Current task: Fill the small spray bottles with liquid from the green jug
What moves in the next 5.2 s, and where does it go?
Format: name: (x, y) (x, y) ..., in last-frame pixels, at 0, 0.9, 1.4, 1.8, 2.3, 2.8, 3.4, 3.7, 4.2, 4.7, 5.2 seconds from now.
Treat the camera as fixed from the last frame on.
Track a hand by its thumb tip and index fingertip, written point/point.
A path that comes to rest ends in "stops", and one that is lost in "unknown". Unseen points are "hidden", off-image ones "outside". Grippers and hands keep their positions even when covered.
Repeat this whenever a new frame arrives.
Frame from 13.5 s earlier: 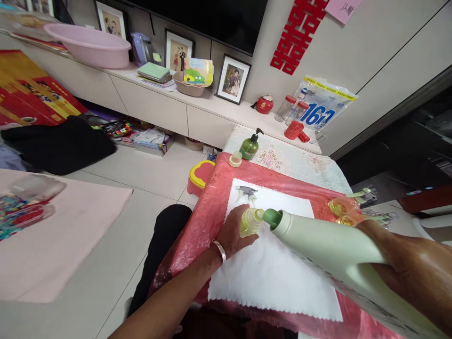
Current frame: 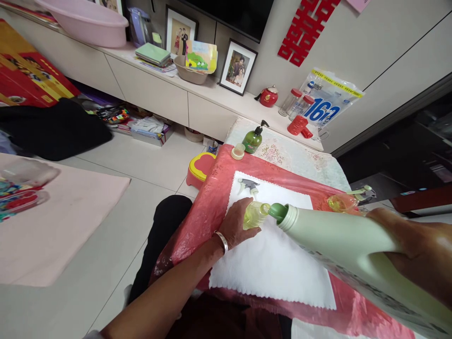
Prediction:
pale green detergent jug: (346, 250) (345, 248) (344, 248) (347, 232) (349, 215) (310, 201) (331, 203) stops
ribbed yellow spray bottle: (255, 215) (255, 215) (254, 215) (251, 213) (246, 210) (247, 212) (247, 212) (246, 212) (243, 209) (247, 211) (246, 211)
grey trigger spray head: (249, 186) (249, 186) (249, 186) (249, 186) (249, 186) (249, 186) (249, 186) (248, 185) (242, 184) (277, 173) (323, 182)
left hand: (259, 229)/(252, 200) (259, 230)/(252, 200) (258, 229)/(251, 200) (258, 229)/(246, 197) (252, 222)/(242, 197) (253, 223)/(243, 198) (252, 223)/(243, 198) (254, 221)/(240, 197) (253, 219)/(235, 196) (256, 222)/(241, 197) (252, 223)/(243, 198)

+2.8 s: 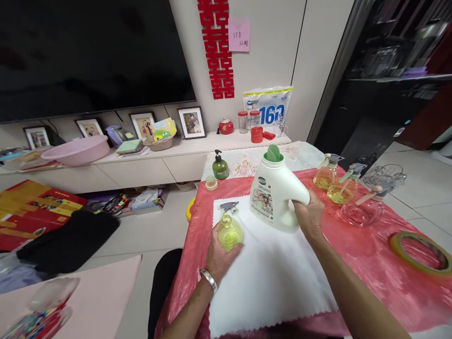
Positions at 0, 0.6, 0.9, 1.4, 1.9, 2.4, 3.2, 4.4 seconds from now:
grey trigger spray head: (229, 206) (229, 206) (228, 206) (226, 208) (234, 185) (248, 179) (225, 211) (220, 215)
right hand: (291, 193)/(295, 193) (271, 225)/(268, 215) (230, 212)/(233, 208) (226, 207)/(231, 203) (237, 193)/(243, 197) (244, 189)/(247, 194) (222, 218)/(225, 217) (226, 224)/(220, 219)

